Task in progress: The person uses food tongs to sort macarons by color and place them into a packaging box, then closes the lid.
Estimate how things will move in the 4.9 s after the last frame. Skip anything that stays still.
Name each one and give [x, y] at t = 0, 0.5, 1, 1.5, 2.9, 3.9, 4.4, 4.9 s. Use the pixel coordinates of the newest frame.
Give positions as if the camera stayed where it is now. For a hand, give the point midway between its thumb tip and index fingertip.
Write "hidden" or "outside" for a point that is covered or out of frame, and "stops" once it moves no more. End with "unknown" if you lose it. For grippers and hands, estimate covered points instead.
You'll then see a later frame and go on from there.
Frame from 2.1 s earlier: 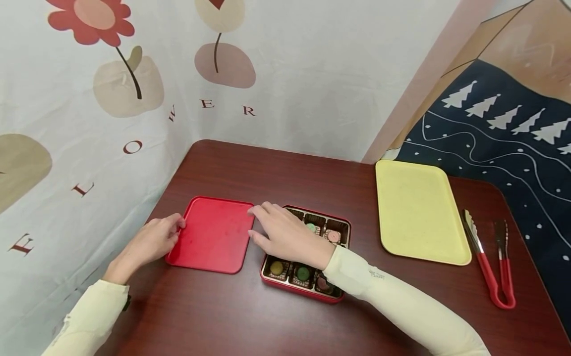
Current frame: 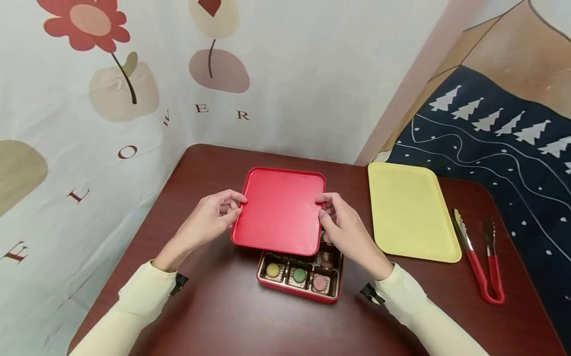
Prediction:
red square tin lid: [279, 211] [306, 212] [309, 209] [306, 237] [303, 251] [308, 259] stops
left hand: [237, 209] [260, 207] [262, 206] [268, 220] [253, 273] [262, 251] [264, 237] [268, 222]
right hand: [310, 206] [341, 208] [343, 224] [340, 254] [331, 282] [338, 258] [340, 241] [336, 230]

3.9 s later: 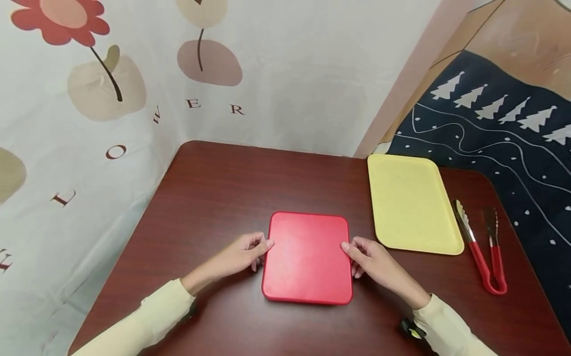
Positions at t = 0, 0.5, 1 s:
left hand: [260, 251] [261, 236] [265, 220]
right hand: [338, 256] [341, 238] [336, 227]

